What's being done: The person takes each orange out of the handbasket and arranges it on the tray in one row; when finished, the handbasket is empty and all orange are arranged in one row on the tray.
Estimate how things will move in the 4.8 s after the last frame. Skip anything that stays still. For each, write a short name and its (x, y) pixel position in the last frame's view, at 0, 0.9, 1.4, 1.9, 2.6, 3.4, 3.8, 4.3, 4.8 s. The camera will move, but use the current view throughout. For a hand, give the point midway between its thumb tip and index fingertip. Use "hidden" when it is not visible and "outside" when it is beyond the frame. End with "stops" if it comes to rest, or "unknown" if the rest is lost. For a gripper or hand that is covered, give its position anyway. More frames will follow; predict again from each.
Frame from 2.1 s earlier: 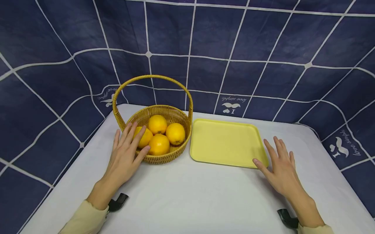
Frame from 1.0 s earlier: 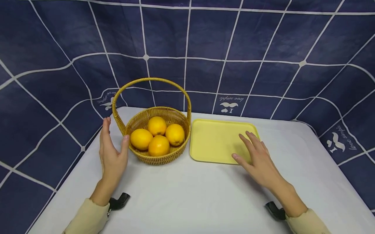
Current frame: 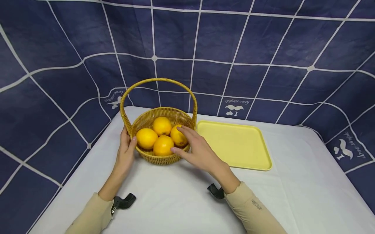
deep orange-colored orange: (163, 146) (161, 147) (162, 144) (170, 132) (212, 110) (218, 122) (212, 129) (204, 128) (205, 129)
right hand: (172, 139) (155, 145) (155, 144) (163, 128) (211, 101) (216, 116) (208, 124) (201, 125) (203, 118)

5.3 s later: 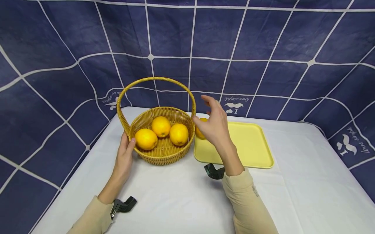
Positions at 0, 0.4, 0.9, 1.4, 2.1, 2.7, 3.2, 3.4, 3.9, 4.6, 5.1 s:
yellow-orange orange: (179, 135) (179, 135) (177, 133) (176, 134) (174, 136) (173, 134) (177, 125) (180, 121) (192, 112) (206, 108) (213, 110)
right hand: (195, 106) (186, 112) (170, 126) (170, 133) (169, 136) (168, 133) (171, 123) (174, 119) (187, 109) (203, 102) (211, 103)

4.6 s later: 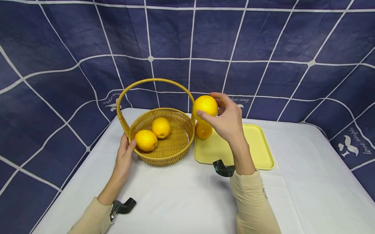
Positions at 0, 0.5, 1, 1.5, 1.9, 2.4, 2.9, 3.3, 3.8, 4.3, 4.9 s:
yellow-orange orange: (205, 109) (212, 110) (218, 117) (220, 124) (220, 129) (220, 131) stops
right hand: (203, 103) (211, 104) (216, 111) (218, 118) (219, 123) (218, 124) (219, 114) (208, 109) (194, 113) (183, 122) (163, 134)

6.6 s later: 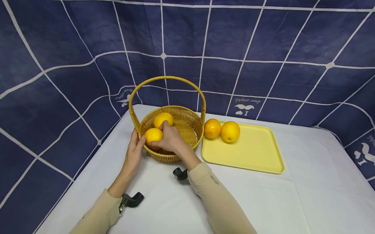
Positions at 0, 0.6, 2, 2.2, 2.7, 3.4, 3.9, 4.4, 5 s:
yellow-orange orange: (154, 138) (162, 137) (214, 118) (226, 113) (243, 115) (249, 122) (254, 127) (250, 133) (252, 135)
right hand: (151, 137) (158, 135) (213, 115) (225, 109) (244, 110) (251, 117) (257, 124) (252, 130) (252, 128)

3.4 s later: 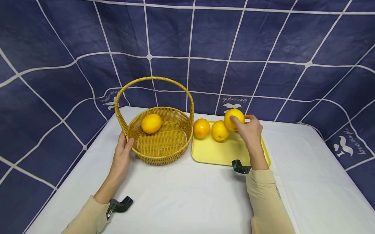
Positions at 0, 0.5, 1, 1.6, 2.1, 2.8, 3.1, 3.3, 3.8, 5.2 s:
yellow-orange orange: (234, 120) (240, 125) (236, 131) stops
left hand: (125, 132) (125, 132) (125, 133) (125, 132) (124, 124) (125, 125) stops
right hand: (238, 116) (244, 122) (240, 128) (239, 126) (239, 117) (215, 110) (206, 111) (202, 113) (197, 117) (171, 123)

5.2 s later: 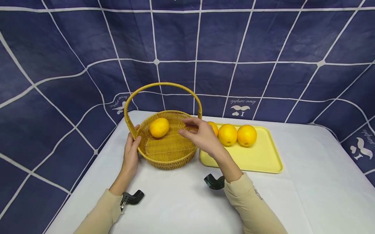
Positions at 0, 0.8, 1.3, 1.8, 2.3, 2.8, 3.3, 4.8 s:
yellow-orange orange: (159, 127) (160, 128) (157, 129) (150, 136) (150, 136) (151, 138) (165, 134) (256, 129)
right hand: (179, 127) (160, 121) (151, 126) (144, 136) (145, 137) (147, 138) (159, 135) (254, 127)

